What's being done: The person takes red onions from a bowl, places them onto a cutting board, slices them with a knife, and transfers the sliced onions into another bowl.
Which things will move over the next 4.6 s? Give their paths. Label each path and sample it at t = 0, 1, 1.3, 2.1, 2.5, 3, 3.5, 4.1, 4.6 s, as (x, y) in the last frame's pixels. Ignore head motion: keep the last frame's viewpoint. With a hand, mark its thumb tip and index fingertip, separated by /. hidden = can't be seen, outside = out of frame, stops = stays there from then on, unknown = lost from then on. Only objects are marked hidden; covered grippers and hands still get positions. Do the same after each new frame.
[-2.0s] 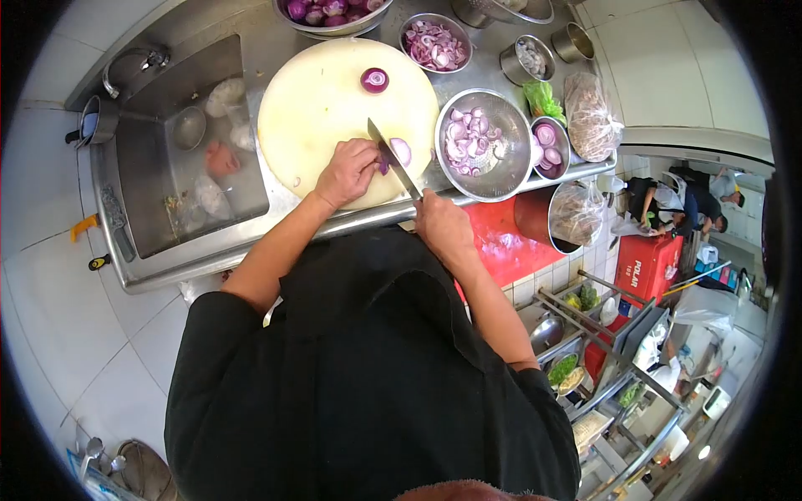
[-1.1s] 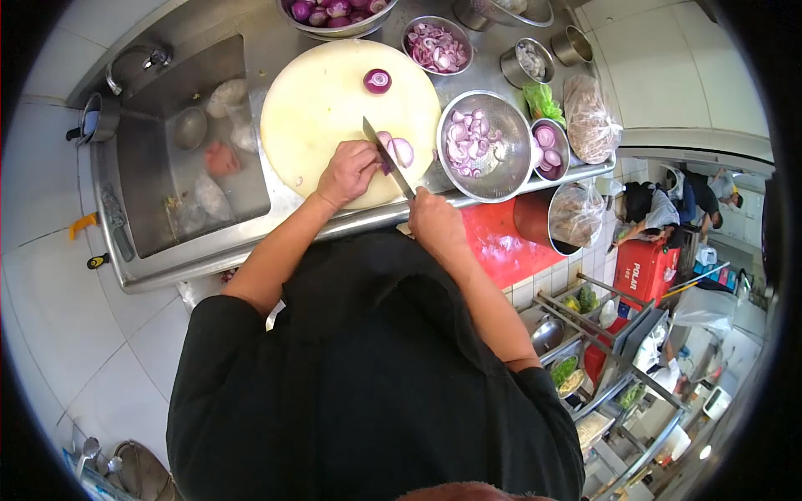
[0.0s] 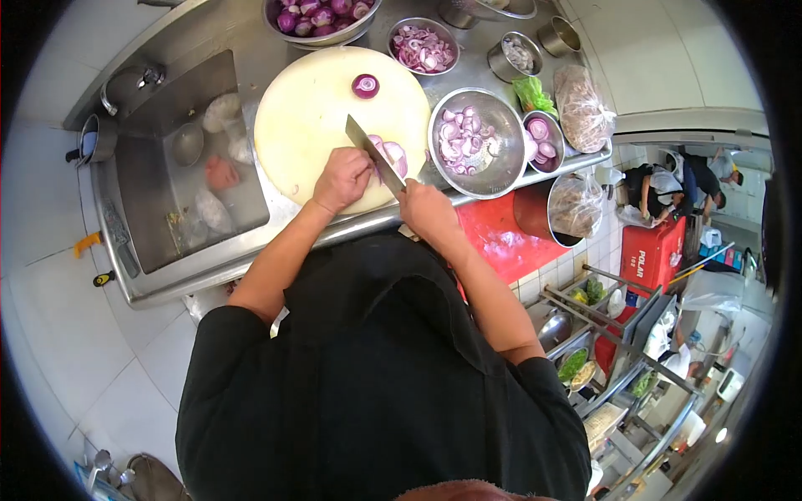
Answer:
kitchen knife: (378, 159) (382, 180) (400, 150) (398, 168) (396, 169) (393, 181) (382, 172) (382, 173) (385, 180)
red onion half: (396, 157) (381, 108) (359, 147) (371, 165) (364, 162) (370, 173) stops
pile of red onion slices: (378, 144) (378, 144) (399, 138) (397, 147) stops
left hand: (370, 168)/(370, 165) (380, 120)/(379, 101) (358, 156)/(360, 139) (367, 170)/(366, 155) (373, 168)/(358, 154) (365, 176)/(368, 168) stops
right hand: (402, 196)/(411, 195) (416, 200)/(424, 196) (425, 184)/(431, 177) (416, 207)/(424, 205) (414, 209)/(422, 207) (419, 222)/(427, 220) (410, 211)/(418, 213) (408, 215)/(417, 219) (414, 222)/(424, 227)

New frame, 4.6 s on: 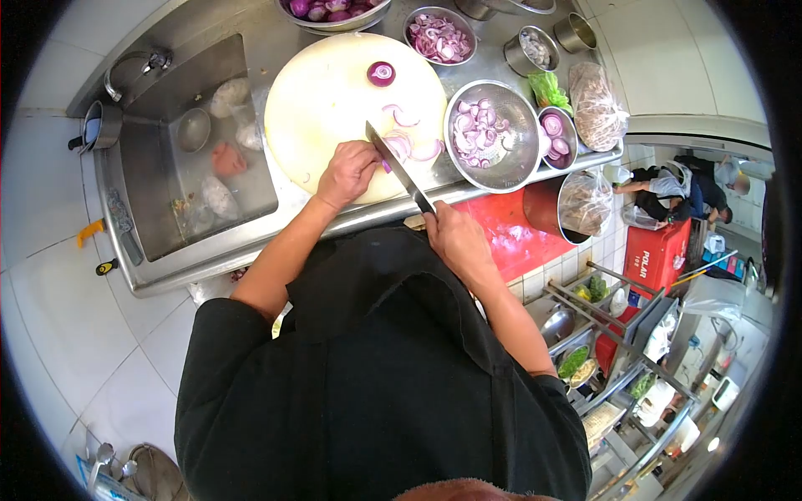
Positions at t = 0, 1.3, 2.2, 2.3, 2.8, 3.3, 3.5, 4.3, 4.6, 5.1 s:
kitchen knife: (401, 170) (399, 155) (400, 158) (395, 156) (383, 168) (388, 146) (383, 158) (375, 163) stops
peeled red onion: (381, 74) (381, 74) (363, 157) (362, 156) (359, 159) (363, 170) stops
left hand: (376, 163)/(378, 156) (369, 115)/(369, 102) (370, 175)/(363, 146) (371, 170)/(359, 143) (357, 167)/(357, 150) (365, 181)/(366, 161) (355, 180)/(360, 170) stops
right hand: (429, 215)/(439, 220) (430, 191)/(438, 189) (417, 201)/(425, 203) (413, 208)/(422, 207) (399, 219)/(409, 216) (403, 185)/(414, 191) (398, 201)/(410, 206) (392, 208)/(404, 210) (392, 211)/(402, 214) (389, 214)/(401, 217)

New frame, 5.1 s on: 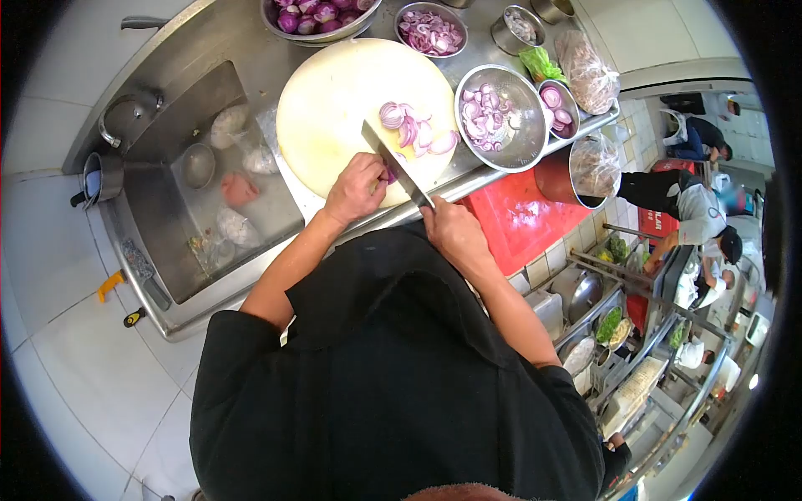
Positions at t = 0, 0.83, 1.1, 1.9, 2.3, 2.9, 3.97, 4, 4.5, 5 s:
kitchen knife: (399, 167) (397, 155) (400, 157) (398, 161) (397, 167) (402, 169) (390, 174) (390, 173) (411, 128) (411, 161)
red onion half: (391, 115) (391, 115) (391, 115) (391, 115) (391, 115) (391, 115) (396, 114) (394, 114) (390, 125) (390, 163)
left hand: (382, 182)/(383, 175) (384, 179)/(388, 171) (385, 178)/(388, 169) (384, 177)/(386, 170) (385, 178)/(385, 172) (383, 175)/(384, 172) (389, 119)/(394, 108) (389, 120)/(393, 108) (382, 132)/(389, 120) (381, 173)/(384, 163)
right hand: (423, 211)/(434, 211) (422, 197)/(431, 200) (425, 203)/(435, 206) (423, 205)/(432, 208) (424, 208)/(434, 211) (428, 214)/(440, 218) (426, 200)/(434, 196) (427, 199)/(435, 195) (438, 162)/(444, 159) (437, 202)/(444, 199)

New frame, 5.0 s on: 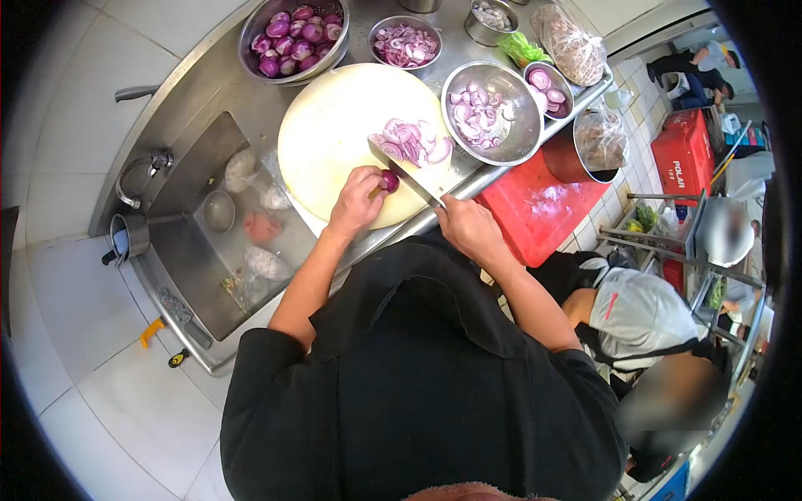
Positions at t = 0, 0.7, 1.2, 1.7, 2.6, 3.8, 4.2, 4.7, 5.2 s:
kitchen knife: (407, 177) (405, 176) (403, 179) (404, 181) (414, 177) (403, 183) (405, 185) (401, 158) (416, 177)
left hand: (383, 193)/(383, 183) (387, 194)/(389, 186) (387, 194)/(387, 187) (387, 193)/(386, 186) (388, 190)/(384, 174) (385, 189)/(385, 184) (383, 188)/(384, 185) (374, 186)/(371, 176) (425, 215)/(425, 165)
right hand: (439, 211)/(447, 206) (436, 212)/(446, 211) (435, 213)/(447, 211) (436, 214)/(448, 214) (443, 212)/(454, 213) (438, 217)/(449, 218) (441, 221)/(452, 223) (436, 193)/(449, 193) (458, 194)/(454, 184)

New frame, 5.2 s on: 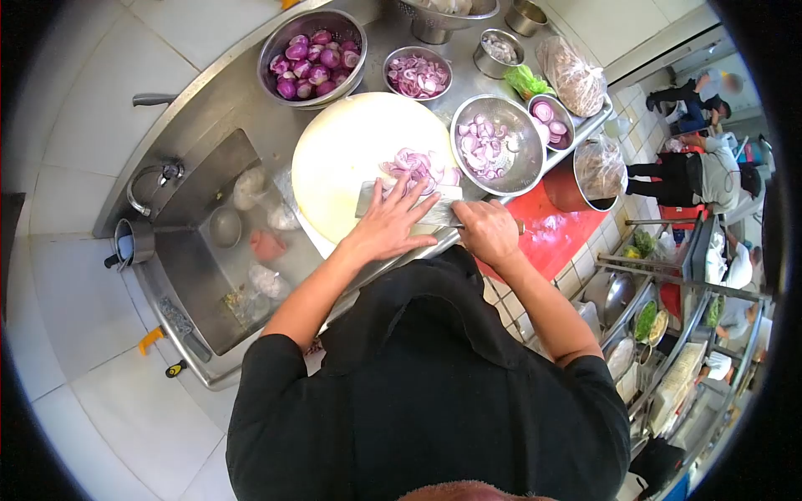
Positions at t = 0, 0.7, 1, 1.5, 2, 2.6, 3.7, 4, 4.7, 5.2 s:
kitchen knife: (426, 205) (413, 198) (407, 191) (400, 200) (407, 189) (395, 218) (412, 211) (404, 217) stops
peeled red onion: hidden hidden hidden (300, 44) (357, 187) (363, 208) (377, 215) stops
left hand: (434, 242)/(434, 194) (363, 156)/(356, 139) (328, 115)/(324, 102) (313, 53)/(297, 37) (370, 201)/(353, 178) (364, 218)/(357, 206) (377, 225)/(373, 214) (375, 225)/(375, 216) stops
right hand: (464, 223)/(462, 213) (440, 229)/(450, 224) (436, 224)/(446, 220) (431, 230)/(441, 229) (433, 221)/(442, 216) (432, 250)/(441, 243) (442, 244)/(452, 241) (436, 249)/(446, 247) stops

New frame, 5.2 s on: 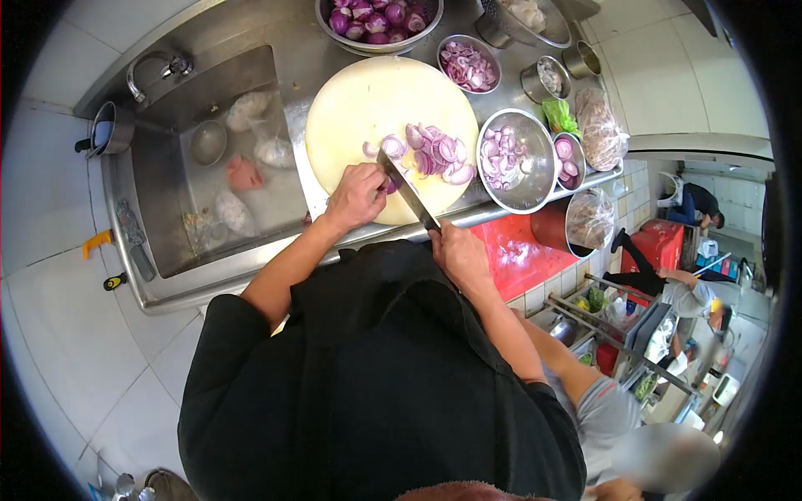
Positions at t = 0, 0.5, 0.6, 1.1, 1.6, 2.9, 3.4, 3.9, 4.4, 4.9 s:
kitchen knife: (409, 193) (427, 188) (426, 188) (417, 195) (416, 192) (414, 200) (422, 194) (378, 204) (380, 203) (434, 172)
red onion half: (392, 147) (392, 147) (392, 147) (392, 147) (392, 147) (392, 147) (392, 147) (392, 148) (396, 134) (397, 190)
left hand: (382, 194)/(381, 186) (389, 189)/(386, 168) (401, 189)/(391, 172) (393, 189)/(397, 183) (395, 190)/(396, 185) (389, 187)/(390, 184) (389, 125)/(391, 119) (390, 158)/(397, 149) (400, 143)/(406, 130) (400, 196)/(406, 184)
right hand: (433, 233)/(443, 233) (443, 226)/(452, 229) (443, 228)/(453, 231) (436, 235)/(445, 237) (436, 235)/(443, 237) (434, 242)/(443, 244) (444, 234)/(453, 233) (409, 238)/(416, 234) (407, 235)/(413, 229) (447, 211)/(452, 212)

